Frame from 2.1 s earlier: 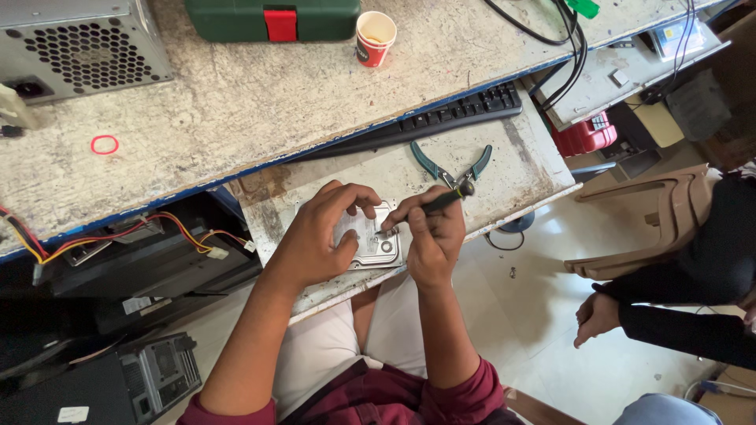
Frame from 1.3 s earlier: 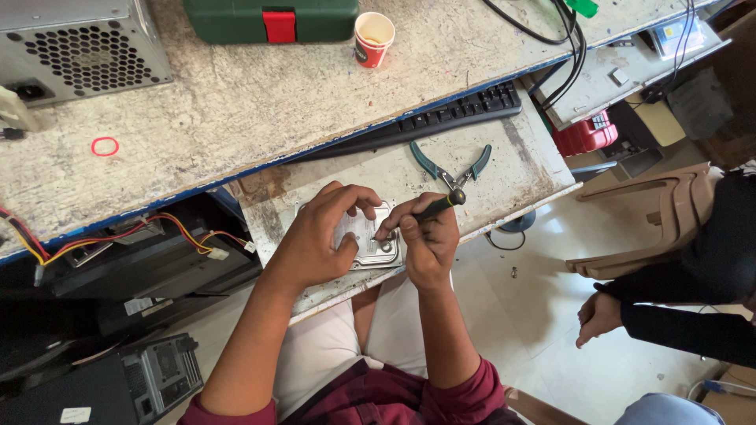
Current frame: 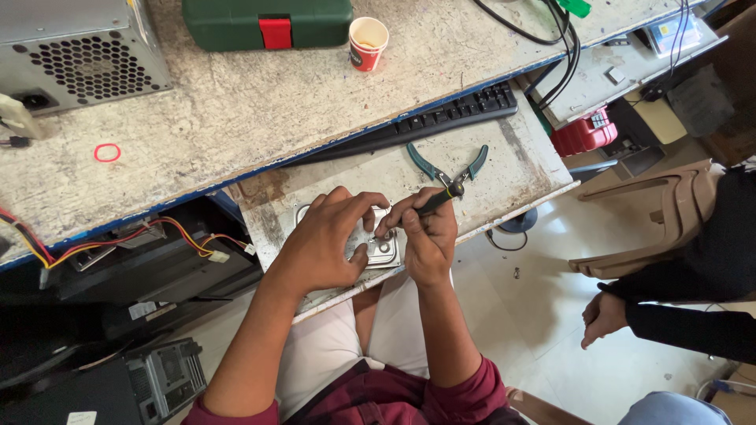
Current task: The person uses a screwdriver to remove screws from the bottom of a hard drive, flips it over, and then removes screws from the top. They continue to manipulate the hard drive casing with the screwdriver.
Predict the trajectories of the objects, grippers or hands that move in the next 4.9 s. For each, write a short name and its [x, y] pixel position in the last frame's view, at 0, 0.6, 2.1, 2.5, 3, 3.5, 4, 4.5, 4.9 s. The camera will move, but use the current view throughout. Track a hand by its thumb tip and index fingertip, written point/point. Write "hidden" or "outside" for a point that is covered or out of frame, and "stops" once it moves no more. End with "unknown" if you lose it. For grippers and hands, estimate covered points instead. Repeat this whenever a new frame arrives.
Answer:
small dark green screwdriver: [425, 209] [423, 209] [441, 204] [440, 204] [436, 202] [429, 197] [426, 198] [422, 199] [436, 201]
left hand: [364, 252]/[385, 203] [365, 250]/[383, 200] [365, 241]/[372, 231] [361, 241]/[370, 240] [359, 241]/[369, 237] [354, 243]/[366, 236] [346, 208]/[347, 202] [348, 210]/[350, 202] [358, 226]/[363, 206]
right hand: [410, 211]/[418, 202] [402, 212]/[413, 204] [436, 200]/[445, 191] [434, 200]/[442, 190] [431, 196]/[438, 189] [416, 195]/[425, 188] [414, 195]/[432, 167] [407, 199]/[440, 165] [429, 197]/[460, 169]

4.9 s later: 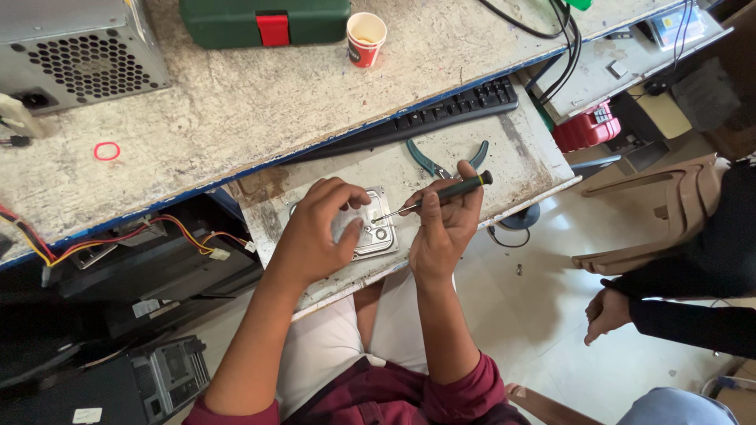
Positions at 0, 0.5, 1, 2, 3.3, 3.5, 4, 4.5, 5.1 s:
small dark green screwdriver: [436, 197] [473, 164] [470, 164] [484, 166] [438, 172] [441, 173] [442, 172] [447, 168] [427, 171]
left hand: [357, 223]/[362, 202] [377, 229]/[374, 210] [395, 258]/[404, 215] [422, 245]/[426, 190] [340, 275]/[326, 201] [340, 274]/[322, 215] [343, 275]/[319, 215] [343, 273]/[320, 214] [341, 272]/[315, 192]
right hand: [429, 193]/[460, 164] [467, 159]/[495, 135] [470, 158]/[489, 140] [481, 160]/[503, 149] [432, 169]/[466, 126] [436, 165]/[468, 126] [437, 165]/[471, 124] [443, 162]/[453, 133] [421, 176]/[422, 156]

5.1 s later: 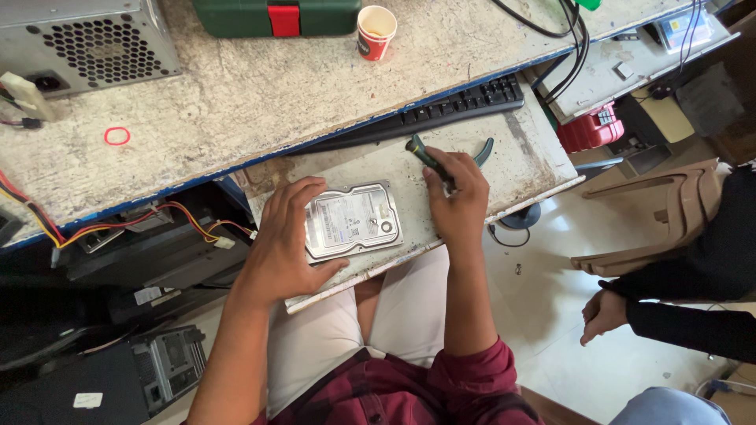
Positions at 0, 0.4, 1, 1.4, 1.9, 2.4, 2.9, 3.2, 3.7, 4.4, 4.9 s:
small dark green screwdriver: [435, 168] [423, 180] [426, 171] [415, 172] [432, 179] stops
long yellow screwdriver: outside outside outside outside outside outside outside [440, 32] [350, 116] [372, 101] [373, 99]
left hand: [345, 265]/[322, 184] [338, 262]/[318, 185] [342, 260]/[316, 198] [344, 271]/[323, 198] [344, 273]/[330, 199] [341, 271]/[328, 199] [344, 265]/[311, 186] [333, 251]/[292, 179] [313, 219]/[310, 210] [315, 212]/[306, 218] [313, 211]/[305, 216]
right hand: [429, 172]/[430, 152] [418, 188]/[410, 169] [422, 180]/[419, 157] [400, 181]/[402, 164] [459, 24]/outside outside outside [412, 22]/[396, 15] [296, 188]/[325, 176] [314, 154]/[345, 156] [314, 152]/[344, 153]

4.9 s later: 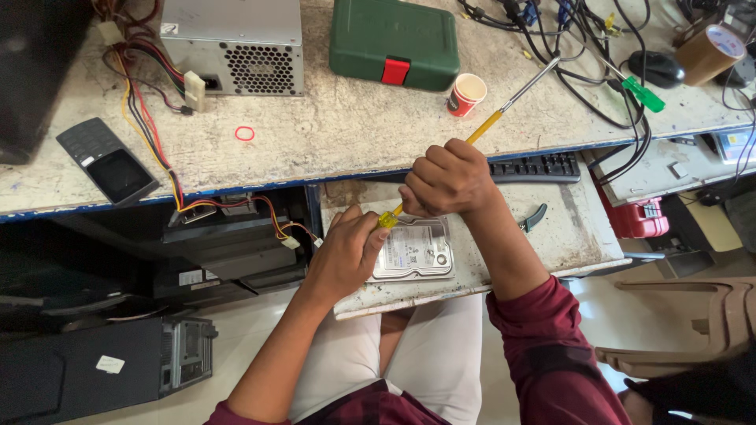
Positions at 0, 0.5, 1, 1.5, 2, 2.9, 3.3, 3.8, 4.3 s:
long yellow screwdriver: [463, 146] [465, 164] [488, 229] [495, 233] [498, 230] [512, 239] [511, 231] [519, 238] [631, 256]
left hand: [387, 230]/[375, 233] [386, 232]/[381, 225] [402, 247]/[396, 238] [404, 249]/[393, 245] [402, 247]/[395, 239] [404, 251]/[398, 239] [401, 247]/[395, 239] [401, 249]/[399, 237] [401, 238]/[400, 220]
right hand: [403, 179]/[428, 185] [401, 195]/[424, 195] [422, 240]/[428, 231] [417, 241]/[437, 239] [418, 241]/[445, 239] [416, 240]/[457, 249] [420, 240]/[446, 236] [416, 241]/[460, 249] [662, 287]/[658, 312]

